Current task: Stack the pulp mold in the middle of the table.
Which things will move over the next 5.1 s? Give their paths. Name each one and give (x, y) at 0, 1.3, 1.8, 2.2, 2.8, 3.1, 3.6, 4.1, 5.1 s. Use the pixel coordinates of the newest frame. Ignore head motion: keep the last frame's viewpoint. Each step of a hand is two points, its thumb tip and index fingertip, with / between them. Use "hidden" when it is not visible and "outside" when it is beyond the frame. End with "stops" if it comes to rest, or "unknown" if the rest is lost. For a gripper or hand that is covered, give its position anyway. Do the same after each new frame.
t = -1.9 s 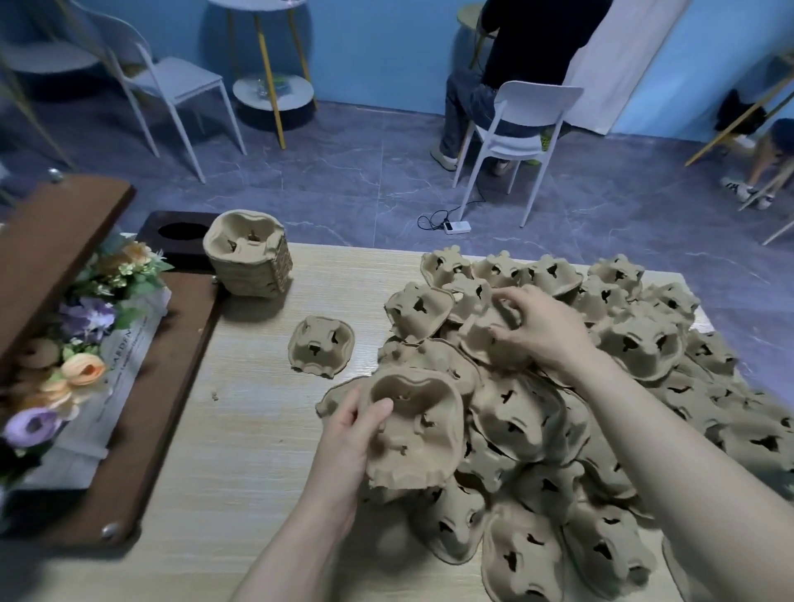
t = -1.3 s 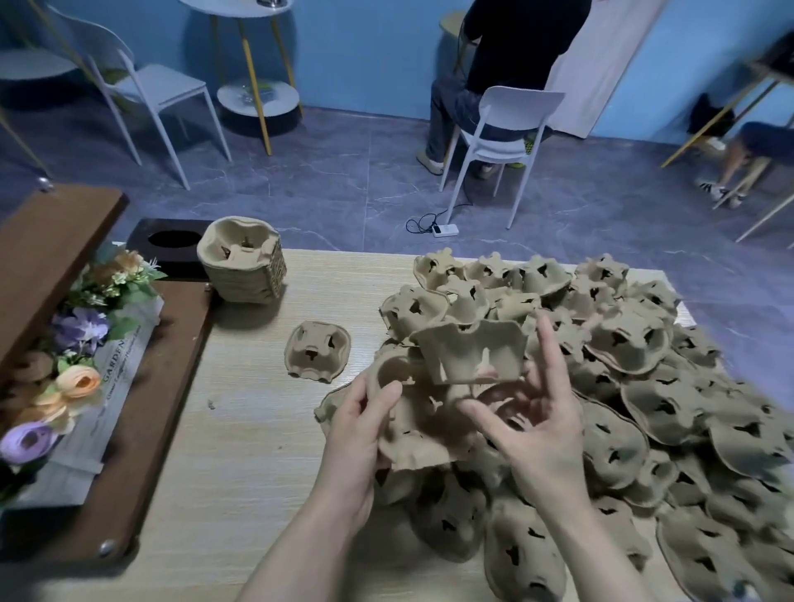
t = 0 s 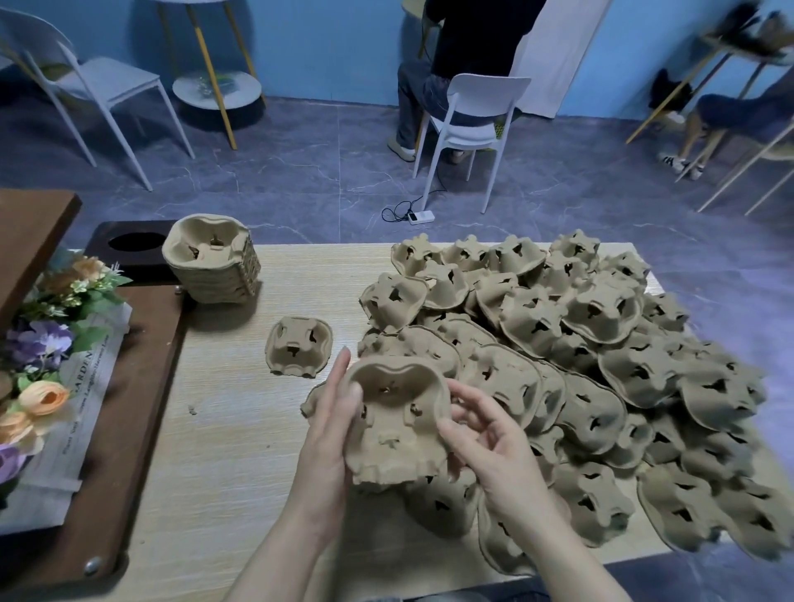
stack of nested pulp molds: (396, 428) (408, 430) (404, 433) (403, 438) (384, 436) (371, 436) (332, 437) (329, 432) (349, 446)
brown pulp mold: (500, 380) (502, 388) (516, 381) (417, 399) (381, 413) (366, 428) (320, 430) (317, 425) hidden
brown pulp mold: (426, 349) (426, 349) (426, 349) (426, 349) (426, 349) (426, 349) (426, 349) (421, 366) (384, 393)
left hand: (362, 386)/(361, 346) (382, 387)/(364, 347) (376, 390)/(360, 352) (366, 380)/(361, 345) (330, 390)/(334, 356) (342, 402)/(336, 370) (314, 417)/(292, 372) (297, 415)/(288, 371) (323, 406)/(329, 358)
right hand: (440, 426)/(439, 387) (487, 396)/(505, 357) (546, 396)/(556, 389) (471, 432)/(469, 412) (447, 429)/(436, 386) (420, 432)/(416, 400) (413, 355)/(423, 308) (406, 378)/(418, 322) (432, 401)/(413, 392)

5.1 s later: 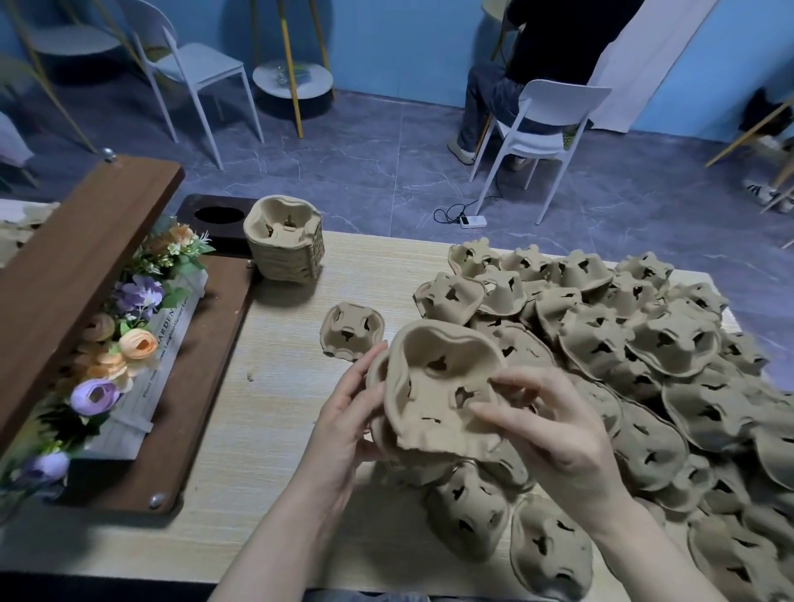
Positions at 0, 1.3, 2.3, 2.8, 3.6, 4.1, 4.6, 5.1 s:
stack of nested pulp molds: (409, 434) (440, 416) (430, 417) (433, 419) (426, 427) (437, 415) (452, 421) (466, 421)
brown pulp mold: (444, 389) (437, 408) (428, 409) (428, 410) hidden hidden hidden hidden
brown pulp mold: (516, 348) (514, 358) (528, 375) (493, 355) (435, 394) (438, 404) (454, 414) (468, 414)
left hand: (390, 392)/(397, 346) (419, 401)/(408, 348) (399, 396)/(398, 351) (408, 385)/(404, 343) (394, 390)/(397, 348) (399, 366)/(404, 344) (427, 406)/(418, 356) (438, 403)/(431, 356)
right hand: (497, 404)/(479, 392) (509, 359)/(517, 331) (537, 359)/(536, 355) (552, 374)/(550, 372) (514, 405)/(494, 382) (484, 417)/(479, 391) (601, 404)/(609, 386) (596, 338)/(609, 307)

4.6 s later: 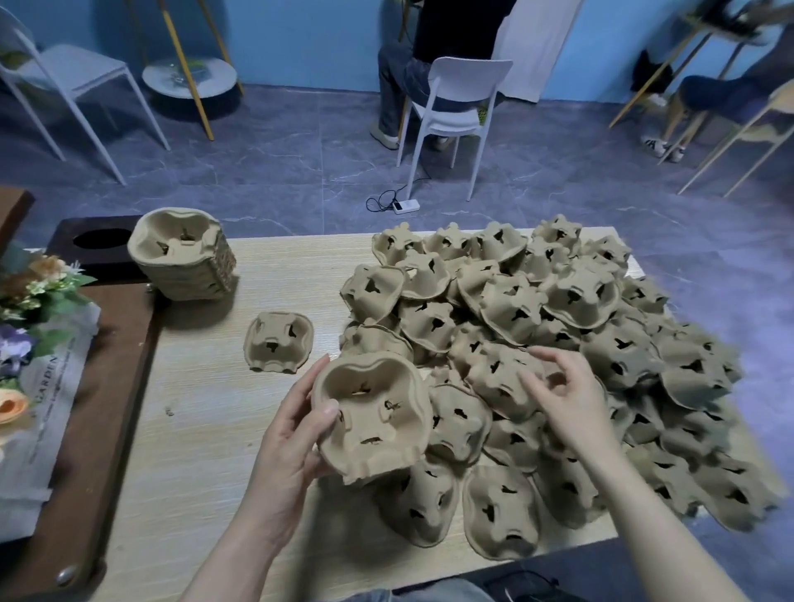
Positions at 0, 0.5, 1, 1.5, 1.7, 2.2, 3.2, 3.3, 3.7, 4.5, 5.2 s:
stack of nested pulp molds: (371, 420) (386, 416) (398, 416) (398, 421) (397, 420) (390, 421) (346, 431) (340, 435) (281, 440) (226, 468) (205, 472)
brown pulp mold: (371, 412) (385, 409) (397, 409) (397, 413) (396, 412) (389, 414) hidden hidden hidden hidden hidden
brown pulp mold: (511, 308) (513, 307) (509, 309) (523, 318) (524, 318) (518, 306) (344, 398) (334, 407) (272, 434) (210, 465) (188, 472)
brown pulp mold: (278, 341) (278, 341) (278, 341) (278, 341) (278, 341) (278, 341) (278, 341) (278, 341) (278, 341) (269, 340) (231, 359)
left hand: (340, 410)/(329, 359) (352, 405)/(344, 356) (372, 404)/(356, 355) (372, 415)/(357, 359) (365, 413)/(356, 360) (358, 412)/(350, 359) (302, 396)/(296, 352) (297, 404)/(289, 360) (217, 433)/(236, 390) (194, 463)/(176, 440) (158, 463)/(158, 435)
right hand: (520, 370)/(525, 351) (513, 305)/(522, 274) (509, 315)/(518, 272) (505, 308)/(519, 278) (507, 313)/(533, 273) (531, 319)/(542, 310) (412, 418)/(409, 371) (386, 421)/(385, 378) (322, 432)/(321, 399) (271, 344)/(264, 312) (233, 386)/(225, 330)

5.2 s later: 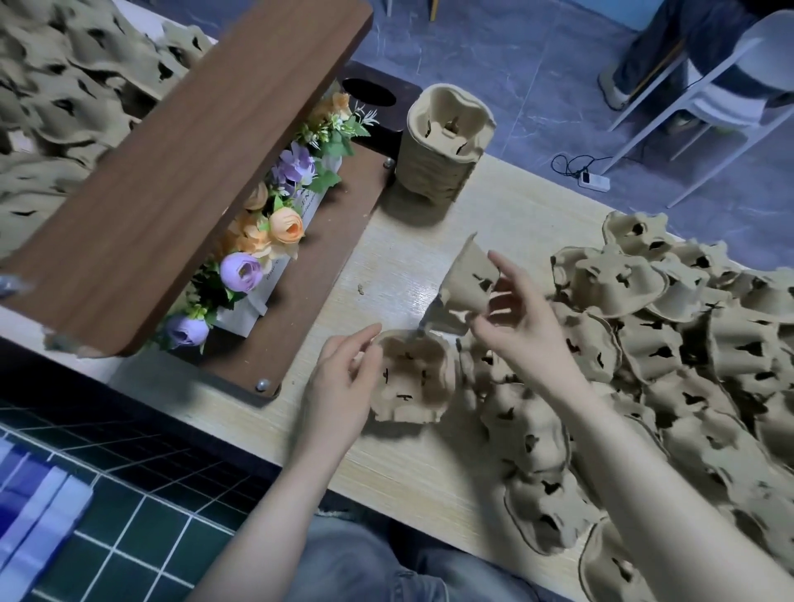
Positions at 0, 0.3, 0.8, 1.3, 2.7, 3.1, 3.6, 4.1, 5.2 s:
stack of nested pulp molds: (411, 379) (415, 404) (408, 388) (407, 381) (405, 376) (405, 396) (405, 385) (413, 385) (427, 389)
brown pulp mold: (466, 283) (433, 343) (411, 372) (409, 375) (402, 361) hidden hidden hidden hidden
brown pulp mold: (526, 428) (526, 428) (526, 428) (526, 428) (434, 389) (420, 378) (409, 376) (416, 380) (429, 386)
brown pulp mold: hidden hidden hidden hidden (554, 409) (554, 409) (554, 409) (554, 409) (556, 426)
left hand: (375, 345)/(384, 321) (411, 354)/(414, 332) (380, 377)/(359, 333) (385, 380)/(373, 328) (382, 352)/(401, 330) (378, 344)/(399, 333) (382, 365)/(389, 329) (387, 366)/(392, 328) (403, 378)/(408, 331)
right hand: (472, 316)/(486, 254) (443, 385)/(460, 314) (449, 392)/(453, 359) (479, 405)/(486, 369) (493, 405)/(488, 394) (465, 405)/(461, 394) (455, 393)/(450, 381) (446, 403)/(443, 384) (566, 419)/(576, 389)

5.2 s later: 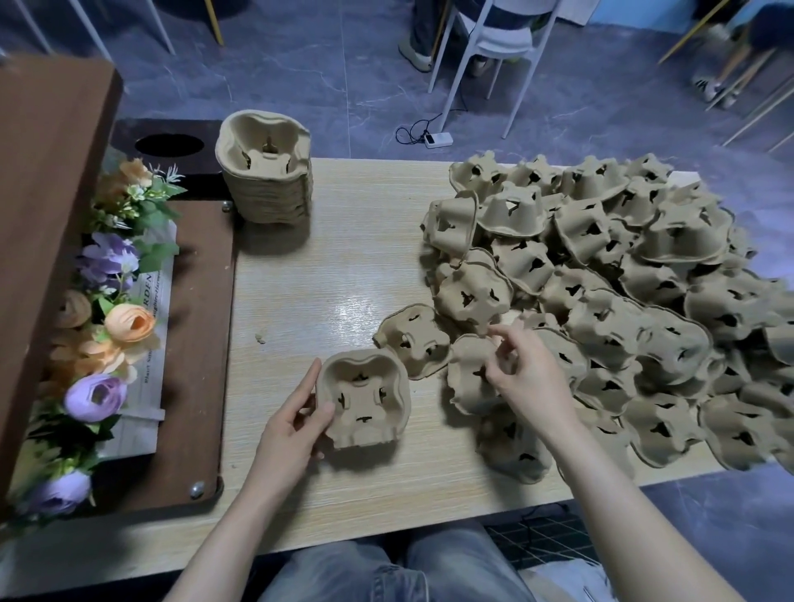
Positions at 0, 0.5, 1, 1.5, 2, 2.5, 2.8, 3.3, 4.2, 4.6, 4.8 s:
stack of nested pulp molds: (362, 400) (365, 401) (365, 400) (365, 401) (358, 407) (362, 407) (364, 402) (334, 397) (346, 388) stops
brown pulp mold: (478, 372) (465, 385) (464, 352) (447, 376) (399, 368) (358, 394) (358, 397) (327, 396) (338, 388) stops
brown pulp mold: (413, 339) (413, 339) (413, 339) (413, 339) (413, 339) (413, 339) (413, 339) (401, 340) (409, 330) (402, 350) (391, 344)
left hand: (335, 402)/(319, 357) (338, 402)/(322, 357) (336, 402)/(320, 360) (335, 403)/(319, 358) (336, 400)/(322, 357) (314, 387)/(322, 358) (333, 397)/(321, 357) (301, 402)/(282, 358) (311, 392)/(299, 352) stops
right hand: (488, 359)/(485, 329) (462, 369)/(469, 334) (464, 356)/(486, 295) (460, 372)/(468, 355) (428, 403)/(439, 381) (413, 424)/(407, 396) (412, 419)/(400, 398) (406, 338)/(415, 302) (426, 357)/(442, 311) (413, 352)/(429, 314) (409, 345)/(418, 310)

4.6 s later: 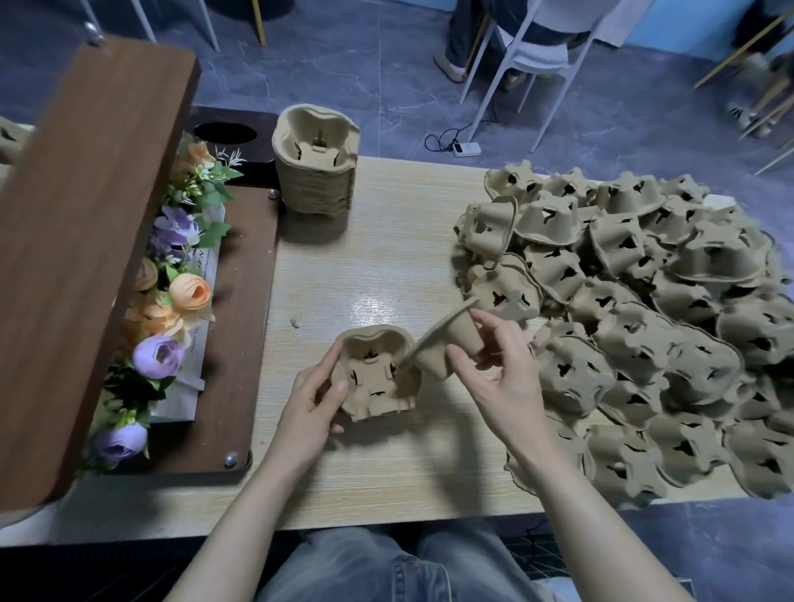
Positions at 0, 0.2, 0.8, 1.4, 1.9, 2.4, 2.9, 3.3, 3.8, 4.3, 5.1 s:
stack of nested pulp molds: (375, 374) (375, 374) (365, 373) (378, 386) (378, 384) (378, 376) (398, 371) (437, 362) (438, 363) (440, 362) (445, 363)
brown pulp mold: (443, 340) (435, 332) (400, 354) (374, 366) (377, 367) (377, 367) (401, 360) (451, 350) (461, 348) (469, 349) hidden
brown pulp mold: (504, 290) (504, 290) (504, 290) (504, 290) (504, 290) (504, 290) (504, 290) (504, 290) (496, 294) (522, 322) (451, 348)
left hand: (344, 375)/(337, 334) (343, 373)/(338, 334) (346, 362)/(356, 352) (341, 365)/(351, 371) (341, 376)/(338, 393) (346, 382)/(336, 350) (371, 376)/(358, 329) (414, 368)/(402, 324) (407, 373)/(392, 333) (408, 369)/(400, 330) (399, 340)/(409, 329)
right hand: (451, 345)/(468, 310) (450, 336)/(461, 304) (418, 342)/(416, 314) (412, 344)/(406, 329) (421, 360)/(421, 342) (420, 374)/(424, 355) (431, 374)/(434, 354) (495, 331)/(498, 311) (504, 286)/(506, 264) (537, 313)/(542, 307) (483, 384)/(482, 380)

